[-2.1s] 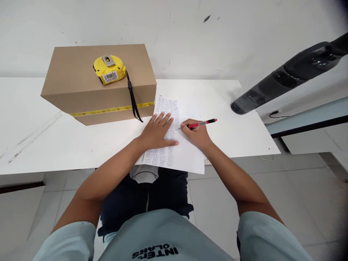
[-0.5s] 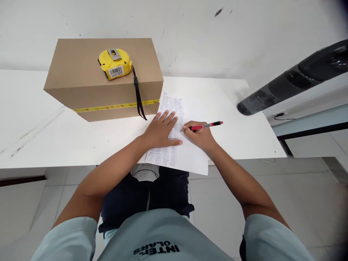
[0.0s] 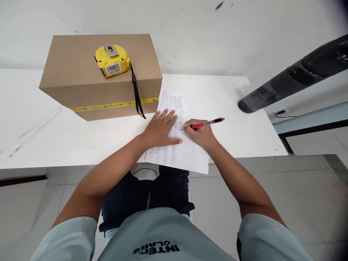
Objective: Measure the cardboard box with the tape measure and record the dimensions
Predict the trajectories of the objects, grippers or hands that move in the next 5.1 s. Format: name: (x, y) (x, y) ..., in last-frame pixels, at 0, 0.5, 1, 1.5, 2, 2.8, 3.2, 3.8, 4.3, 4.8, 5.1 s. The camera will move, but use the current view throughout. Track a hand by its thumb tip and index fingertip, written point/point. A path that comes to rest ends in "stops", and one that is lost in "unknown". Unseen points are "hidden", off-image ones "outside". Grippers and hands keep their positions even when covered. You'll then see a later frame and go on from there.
cardboard box with yellow tape: (102, 76) (102, 76) (102, 76) (102, 76) (102, 76) (99, 81) (71, 137) (76, 146) stops
yellow tape measure: (112, 60) (112, 60) (112, 60) (112, 60) (111, 63) (169, 150) (197, 161) (188, 158) (184, 145) stops
red and black pen: (204, 124) (204, 125) (204, 124) (202, 122) (197, 121) (178, 111) stops
right hand: (184, 126)/(185, 131) (185, 127)/(185, 131) (185, 127)/(187, 132) (184, 125)/(185, 130) (188, 115)/(189, 105) (160, 162)/(166, 146) (190, 176)/(191, 155) (174, 205)/(193, 135) (174, 156)/(189, 121) (176, 154)/(188, 120) (176, 154)/(190, 118)

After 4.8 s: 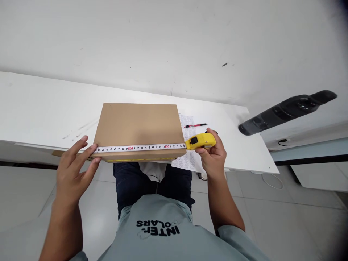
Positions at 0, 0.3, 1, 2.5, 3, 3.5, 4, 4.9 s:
cardboard box with yellow tape: (140, 132) (140, 132) (140, 132) (150, 125) stops
yellow tape measure: (201, 141) (201, 141) (216, 156) (205, 141) (181, 165) (196, 134) (197, 135) (183, 172)
right hand: (196, 147)/(203, 130) (196, 147)/(205, 129) (213, 166)/(214, 146) (202, 141)/(205, 138) (182, 176)/(186, 153) (194, 140)/(201, 123) (194, 140)/(200, 124) (186, 181)/(184, 163)

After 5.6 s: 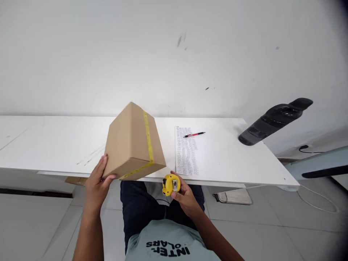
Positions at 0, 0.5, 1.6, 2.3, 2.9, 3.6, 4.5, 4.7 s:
cardboard box with yellow tape: (133, 142) (131, 145) (129, 135) stops
yellow tape measure: (171, 185) (170, 177) (161, 134) (161, 136) (187, 191) (182, 134) (185, 139) (184, 145)
red and black pen: (194, 134) (194, 134) (194, 134) (194, 134) (194, 134) (195, 131) (217, 144) (216, 143)
left hand: (117, 173)/(111, 158) (127, 187)/(122, 177) (101, 175)/(99, 170) (116, 172)/(113, 166) (185, 203)/(184, 182) (184, 123)/(189, 132) (189, 130)/(192, 135) (190, 135)/(192, 136)
right hand: (171, 194)/(171, 174) (167, 189)/(168, 165) (164, 135)/(170, 117) (161, 141)/(165, 124) (190, 195)/(184, 193) (202, 131)/(198, 130) (199, 140)/(207, 148) (198, 142)/(206, 149)

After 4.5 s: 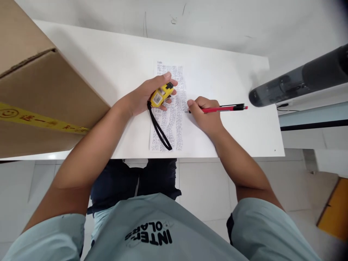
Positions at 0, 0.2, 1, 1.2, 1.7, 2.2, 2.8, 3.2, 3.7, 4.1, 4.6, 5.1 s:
yellow tape measure: (162, 95) (159, 107) (154, 118) (154, 119) (153, 119) (154, 120) (153, 121) (153, 138) outside (103, 227) (175, 200) (141, 204)
red and black pen: (217, 109) (216, 107) (217, 106) (217, 107) (218, 107) (219, 106) (217, 108) (186, 116) (175, 103) stops
left hand: (173, 75)/(176, 86) (173, 88)/(176, 89) (175, 89)/(177, 95) (174, 90)/(178, 96) (174, 90)/(178, 97) (172, 94)/(177, 99) (174, 93)/(177, 99) (169, 89)/(166, 121) unknown
right hand: (187, 100)/(195, 114) (184, 102)/(192, 114) (184, 102)/(194, 115) (185, 101)/(198, 115) (186, 100)/(199, 114) (187, 100)/(199, 114) (188, 99)/(201, 114) (181, 103)/(179, 101) (99, 246)/(85, 240) (98, 225)/(94, 196) (200, 207)/(151, 195) (137, 220)/(138, 193)

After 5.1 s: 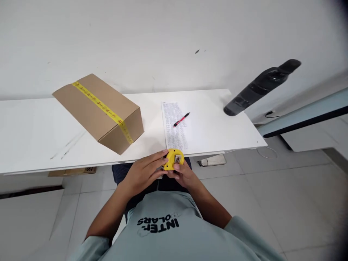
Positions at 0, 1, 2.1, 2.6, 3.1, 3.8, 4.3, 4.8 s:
cardboard box with yellow tape: (102, 112) (102, 112) (141, 125) (137, 124) (120, 127) (116, 133) stops
yellow tape measure: (173, 159) (140, 95) (186, 145) (195, 161) (201, 152) (154, 169) (189, 115) (179, 120)
left hand: (164, 170)/(170, 159) (104, 148)/(97, 140) (110, 152)/(108, 149) (188, 178)/(187, 176) (118, 159)/(123, 149) (135, 186)/(143, 186) (38, 167)/(26, 164) (77, 166)/(68, 162)
right hand: (173, 163)/(169, 163) (141, 101)/(143, 98) (174, 150)/(185, 142) (198, 175)/(188, 154) (204, 159)/(194, 148) (144, 191)/(151, 169) (182, 125)/(191, 109) (172, 129)/(179, 110)

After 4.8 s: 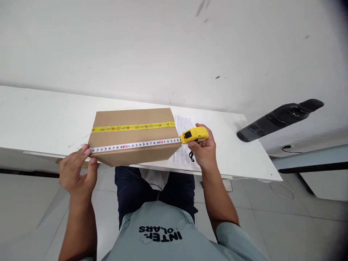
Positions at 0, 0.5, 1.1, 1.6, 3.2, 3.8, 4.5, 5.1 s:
yellow tape measure: (195, 135) (195, 136) (197, 159) (188, 176) (203, 145) (192, 147) (192, 147) (186, 186)
left hand: (95, 158)/(89, 152) (96, 159)/(91, 151) (117, 178)/(112, 196) (198, 190)/(194, 159) (101, 163)/(100, 158) (124, 166)/(123, 159) (123, 164)/(121, 158) (172, 195)/(182, 197)
right hand: (186, 142)/(195, 126) (187, 142)/(196, 126) (190, 168)/(195, 154) (190, 178)/(185, 173) (197, 148)/(206, 134) (185, 153)/(195, 136) unknown

